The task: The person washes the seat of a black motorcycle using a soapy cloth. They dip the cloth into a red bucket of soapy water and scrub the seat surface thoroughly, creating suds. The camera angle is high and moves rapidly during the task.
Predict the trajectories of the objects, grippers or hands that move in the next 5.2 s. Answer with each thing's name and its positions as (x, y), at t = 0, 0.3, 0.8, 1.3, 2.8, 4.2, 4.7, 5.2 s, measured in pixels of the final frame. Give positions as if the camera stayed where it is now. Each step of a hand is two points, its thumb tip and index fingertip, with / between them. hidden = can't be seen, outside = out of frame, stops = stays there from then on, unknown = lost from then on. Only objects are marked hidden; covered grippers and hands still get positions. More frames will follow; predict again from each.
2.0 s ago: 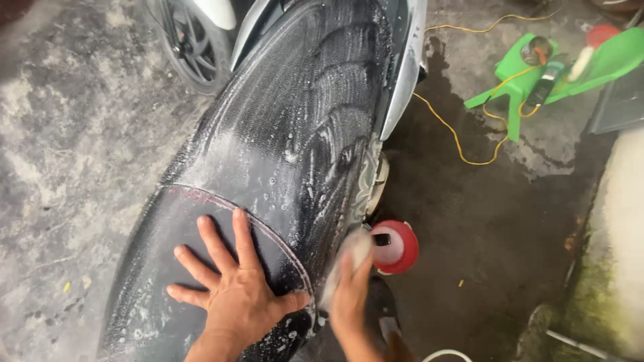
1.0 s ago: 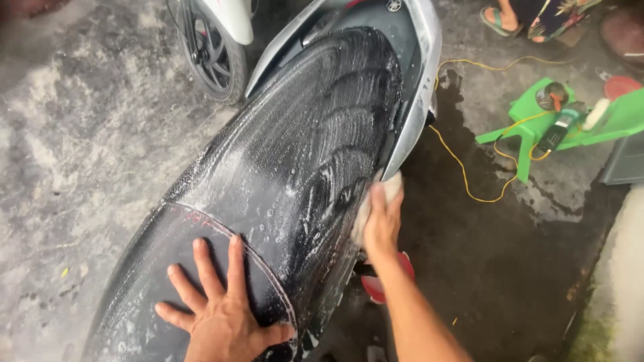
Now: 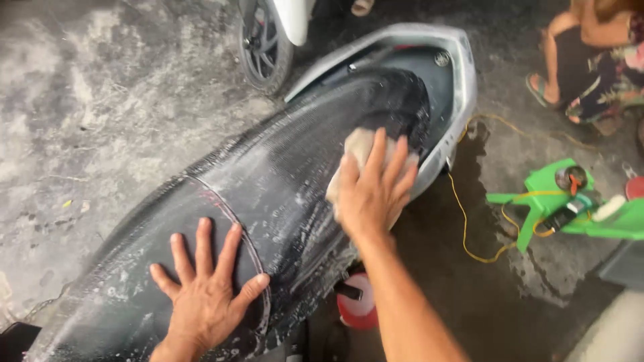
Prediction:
soapy off-white cloth: (362, 166) (356, 145) (290, 169) (240, 159) (134, 275) outside outside (177, 199)
left hand: (265, 276)/(236, 227) (261, 267)/(239, 225) (287, 181)/(276, 154) (235, 146)/(224, 130) (178, 258)/(125, 264) (152, 361)/outside outside (186, 187)/(193, 175)
right hand: (349, 159)/(382, 135) (336, 136)/(371, 113) (306, 162)/(306, 132) (344, 139)/(361, 111) (352, 143)/(368, 115) unknown

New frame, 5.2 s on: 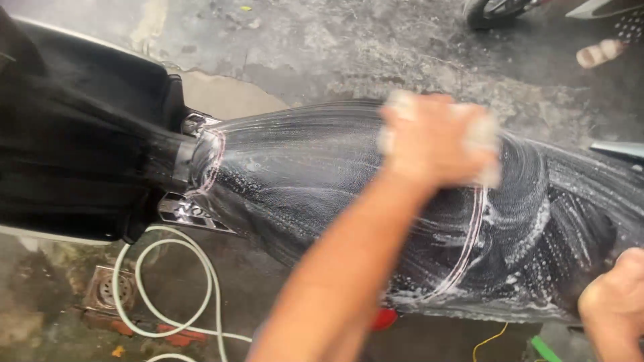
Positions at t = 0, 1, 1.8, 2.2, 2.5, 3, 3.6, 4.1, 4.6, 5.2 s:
soapy off-white cloth: (443, 136) (357, 190) (504, 306) (482, 299) (422, 294) (550, 315) outside outside outside outside
left hand: (488, 145)/(470, 127) (370, 201)/(363, 171) (532, 300)/(462, 315) (503, 294)/(446, 318) (421, 288)/(402, 304) (562, 306)/(517, 318) outside outside outside outside
right hand: (631, 260)/(622, 276) outside outside outside outside outside outside outside outside outside

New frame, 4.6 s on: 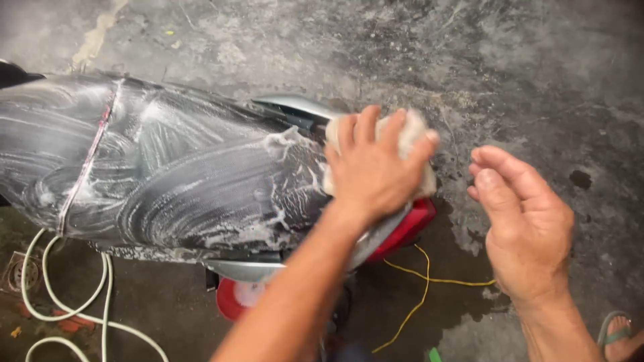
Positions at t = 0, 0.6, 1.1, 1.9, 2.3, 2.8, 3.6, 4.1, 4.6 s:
soapy off-white cloth: (387, 149) (291, 117) (330, 131) (321, 262) (385, 221) (385, 186) (428, 173) (351, 143) (423, 169)
left hand: (433, 133)/(408, 114) (270, 177)/(238, 141) (267, 175)/(244, 139) (277, 218)/(267, 157) (276, 223)/(268, 158) (273, 220)/(265, 155) (282, 223)/(268, 159) (287, 224)/(270, 160) (281, 224)/(266, 158)
right hand: (483, 174)/(482, 153) (273, 117)/(280, 90) (317, 128)/(333, 104) (314, 258)/(367, 288) (386, 213)/(443, 206) (370, 180)/(413, 144) (415, 153)/(417, 136) (341, 146)/(331, 137) (397, 206)/(411, 157)

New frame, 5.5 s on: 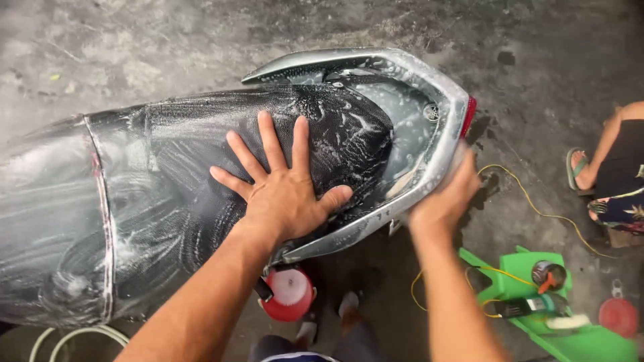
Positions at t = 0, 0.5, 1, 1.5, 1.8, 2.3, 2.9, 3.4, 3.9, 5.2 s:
soapy off-white cloth: (443, 173) (429, 152) (444, 138) (399, 136) (339, 100) (319, 113) (252, 149) (348, 91) (325, 58) (190, 243)
left hand: (352, 189)/(298, 118) (342, 171)/(303, 122) (334, 170)/(313, 120) (329, 169)/(314, 127) (295, 156)/(279, 122) (277, 147)/(259, 124) (291, 133)/(227, 116) (391, 92)/(363, 63) (328, 41)/(298, 23) (192, 234)/(145, 272)
right hand: (451, 164)/(460, 144) (439, 135)/(476, 107) (454, 123)/(499, 104) (417, 118)/(446, 74) (318, 97)/(342, 62) (300, 136)/(302, 87) (406, 86)/(414, 60) (410, 70)/(403, 70) (412, 75)/(410, 65) (410, 76)/(409, 66)

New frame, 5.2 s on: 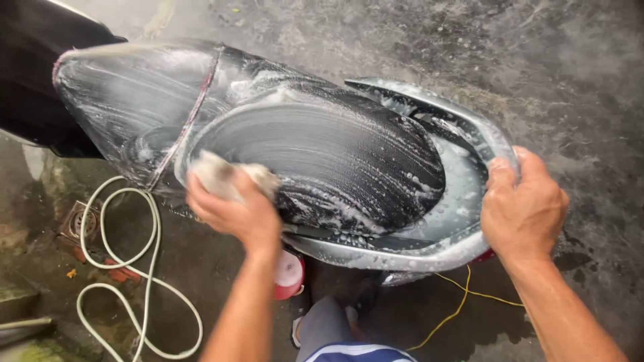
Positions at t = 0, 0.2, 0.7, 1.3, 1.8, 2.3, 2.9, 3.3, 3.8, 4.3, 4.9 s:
soapy off-white cloth: (231, 178) (240, 183) (241, 190) (188, 176) (147, 186) (168, 180) (300, 128) (304, 87) (149, 88) (175, 120) (248, 132)
left hand: (236, 172)/(191, 177) (245, 173)/(195, 180) (246, 180)/(196, 194) (197, 161)/(145, 180) (135, 174)/(125, 190) (172, 173)/(151, 164) (315, 149)/(307, 101) (324, 80)/(322, 67) (165, 86)/(149, 60) (184, 117)/(170, 90) (264, 135)/(248, 102)
right hand: (502, 161)/(510, 152) (503, 161)/(506, 153) (512, 166)/(524, 154) (424, 183)/(446, 154) (366, 153)/(409, 124) (376, 158)/(417, 128) (375, 158)/(411, 130) (380, 157)/(417, 133) (390, 153)/(416, 129) stops

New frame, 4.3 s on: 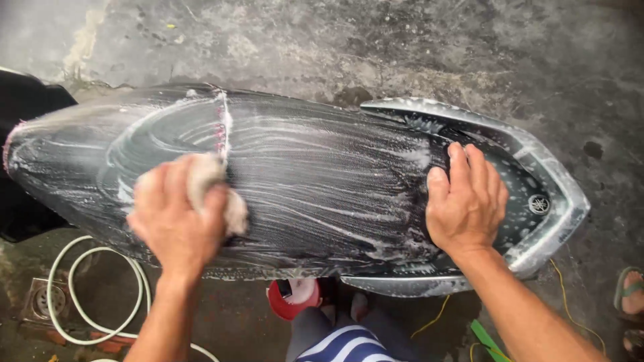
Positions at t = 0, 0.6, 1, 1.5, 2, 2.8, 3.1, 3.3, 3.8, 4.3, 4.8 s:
soapy off-white cloth: (206, 193) (295, 189) (398, 195) (464, 168) (466, 165) (406, 140) (429, 160) (376, 115) (456, 187) (484, 123) (554, 172)
left hand: (217, 188)/(192, 160) (309, 186)/(291, 159) (359, 179)/(338, 139) (299, 184)/(228, 145) (303, 180)/(234, 145) (301, 185)/(234, 147) (306, 191)/(238, 151) (301, 189)/(235, 149) stops
right hand: (438, 174)/(455, 147) (435, 171)/(452, 143) (356, 244)/(361, 176) (427, 171)/(452, 143) (435, 154)/(473, 140) (370, 156)/(386, 126) (382, 171)/(407, 143) (350, 125)/(360, 110) (436, 219)/(436, 184) (471, 137)/(465, 104) (541, 154)/(568, 131)

